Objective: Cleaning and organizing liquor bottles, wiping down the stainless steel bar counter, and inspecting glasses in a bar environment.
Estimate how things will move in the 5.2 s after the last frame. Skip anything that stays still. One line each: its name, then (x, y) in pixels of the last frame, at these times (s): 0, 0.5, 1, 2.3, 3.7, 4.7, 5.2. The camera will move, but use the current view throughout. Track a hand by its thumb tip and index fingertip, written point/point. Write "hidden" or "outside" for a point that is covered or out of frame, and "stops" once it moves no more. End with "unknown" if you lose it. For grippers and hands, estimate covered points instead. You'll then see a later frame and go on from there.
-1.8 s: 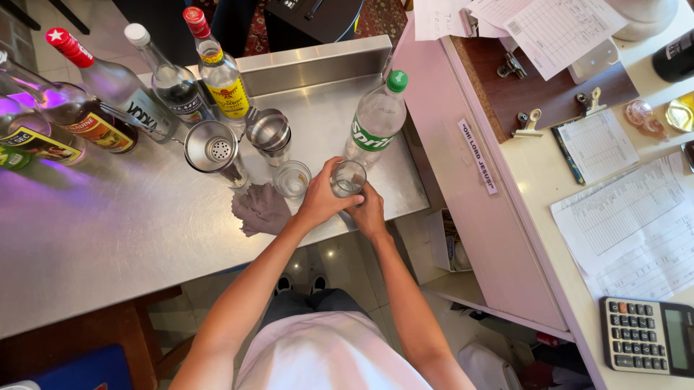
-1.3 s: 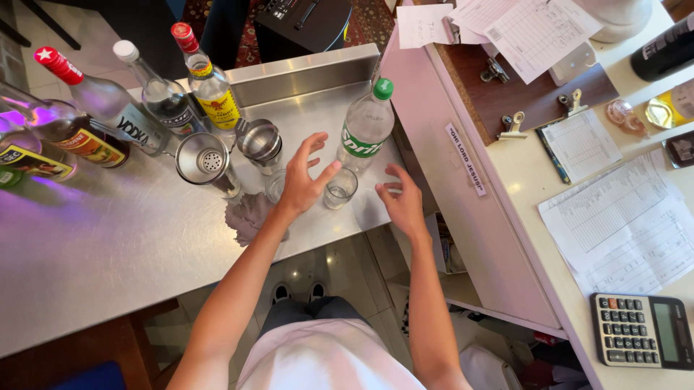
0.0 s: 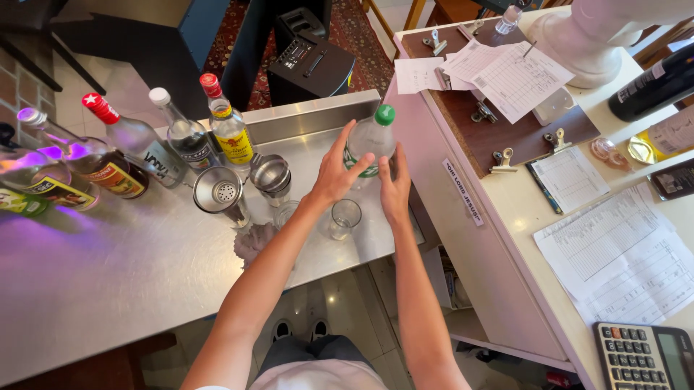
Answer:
clear Sprite bottle with green cap: (369, 147) (345, 124) (255, 200) (12, 273) (27, 276) stops
gray cleaning cloth: (253, 243) (253, 243) (253, 243) (253, 243) (254, 250) (210, 236) (118, 207)
left hand: (372, 158)/(352, 122) (353, 156)/(311, 83) (252, 258)/(198, 171) outside (14, 299)/outside outside outside
right hand: (383, 159)/(400, 143) (371, 148)/(395, 106) (280, 230)/(309, 177) (33, 274)/(57, 235) (194, 265)/(204, 242) (163, 250)/(168, 233) (10, 240)/(30, 213)

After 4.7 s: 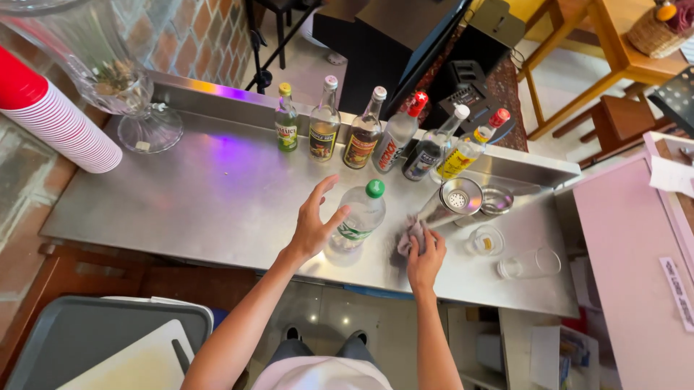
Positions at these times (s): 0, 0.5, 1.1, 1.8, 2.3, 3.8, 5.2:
clear Sprite bottle with green cap: (358, 217) (358, 217) (358, 217) (357, 207) (359, 214) (349, 220) (338, 207)
gray cleaning cloth: (413, 238) (412, 195) (371, 177) (375, 205) (366, 232) (363, 229) (358, 198)
left hand: (348, 210)/(335, 177) (353, 194)/(358, 166) (360, 185)/(367, 162) (378, 181)/(361, 186) (384, 186)/(366, 188) (373, 194)/(358, 188) (355, 176)/(343, 174)
right hand: (414, 240)/(423, 228) (415, 202)/(420, 186) (368, 186)/(372, 169) (385, 191)/(366, 202) (375, 205)/(361, 204) (370, 203)/(353, 212) (363, 182)/(344, 197)

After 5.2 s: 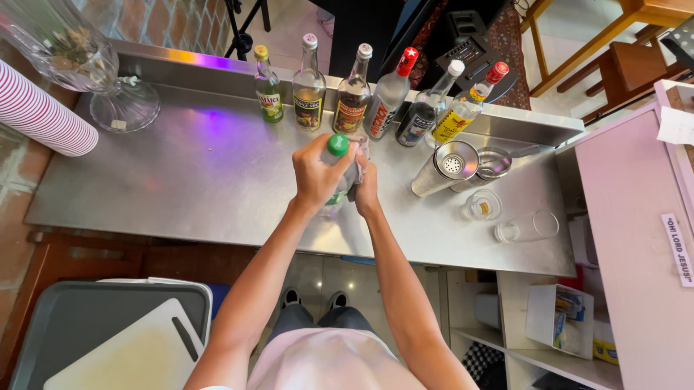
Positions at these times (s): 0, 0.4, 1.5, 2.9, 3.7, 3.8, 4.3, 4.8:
clear Sprite bottle with green cap: (337, 179) (338, 180) (327, 167) (325, 155) (322, 159) (321, 156) (275, 146) (209, 65)
gray cleaning cloth: (358, 168) (359, 197) (361, 190) (369, 202) stops
left hand: (354, 145)/(341, 144) (353, 140)/(345, 137) (340, 128)/(332, 127) (318, 144)/(312, 118) (295, 150)/(301, 148) (292, 153)/(297, 146) (262, 158)/(249, 142) (204, 81)/(190, 66)
right hand: (362, 151)/(343, 167) (361, 170)/(343, 172) (359, 181)/(359, 195) (357, 151)/(348, 148) (338, 171)/(346, 156) (342, 163)/(340, 149) (308, 138)/(295, 133) (249, 70)/(252, 64)

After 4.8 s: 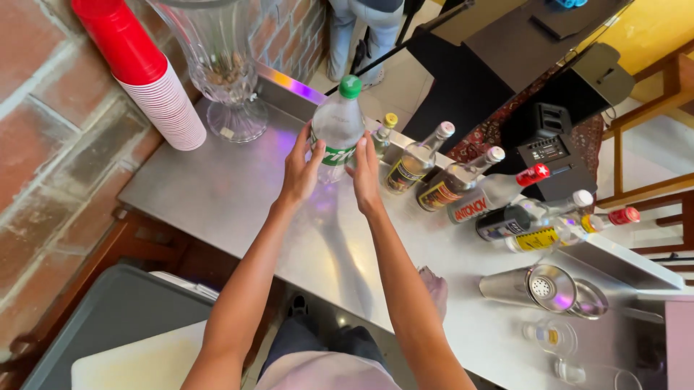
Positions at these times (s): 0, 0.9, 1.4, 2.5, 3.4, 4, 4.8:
clear Sprite bottle with green cap: (336, 132) (331, 105) (315, 105) stops
gray cleaning cloth: (434, 292) (434, 292) (434, 292) (401, 297) (413, 265) (361, 205) (261, 166)
left hand: (322, 140)/(312, 118) (314, 97)/(311, 88) (302, 97)/(305, 87) (346, 245)/(344, 234) (316, 226)/(315, 216) (276, 206)/(277, 197) (193, 201)/(194, 193)
right hand: (364, 139)/(365, 129) (349, 109)/(349, 104) (349, 118)/(364, 111) (392, 314)/(405, 292) (406, 270)/(419, 252) (348, 208)/(364, 191) (247, 174)/(255, 149)

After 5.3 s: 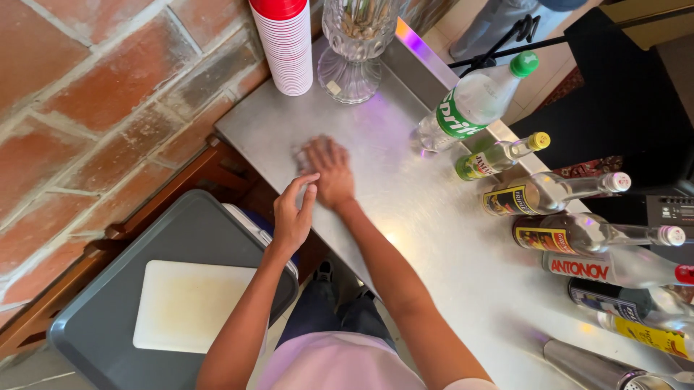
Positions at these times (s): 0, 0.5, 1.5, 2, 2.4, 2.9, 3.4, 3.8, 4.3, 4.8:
gray cleaning cloth: (317, 158) (309, 172) (426, 239) (480, 270) (492, 300) (506, 329) (510, 341) stops
steel cocktail shaker with strainer and utensils: (602, 369) (602, 369) (602, 369) (602, 369) (602, 369) (602, 369) (602, 369) (602, 369) (606, 386) (604, 367)
left hand: (313, 185)/(315, 176) (311, 193)/(314, 184) (418, 227)/(419, 219) (452, 258)/(450, 250) (477, 278)/(475, 270) (511, 300)/(510, 292) (560, 347)/(559, 338) outside/(630, 387) outside/(642, 386) outside/(644, 375)
right hand: (304, 171)/(309, 144) (299, 190)/(299, 160) unknown

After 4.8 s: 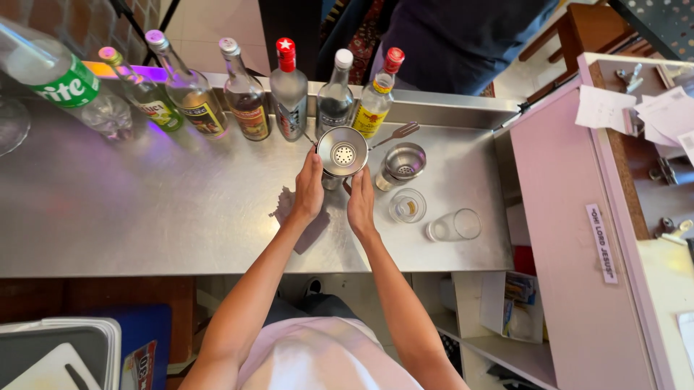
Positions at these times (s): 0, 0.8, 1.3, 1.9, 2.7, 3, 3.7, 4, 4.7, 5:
steel cocktail shaker with strainer and utensils: (339, 158) (182, 153) (87, 162) (33, 133) (35, 101) (39, 102) (27, 87) (33, 89) stops
left hand: (315, 154)/(323, 141) (88, 173)/(102, 149) outside outside outside outside outside outside outside (90, 143)/(69, 105)
right hand: (362, 170)/(356, 155) (175, 161)/(175, 144) (65, 167)/(64, 154) (4, 128)/(10, 114) (25, 81)/(22, 98) (25, 91)/(31, 99) (18, 77)/(16, 85) (14, 81)/(24, 84) (53, 131)/(64, 102) (138, 150)/(143, 117)

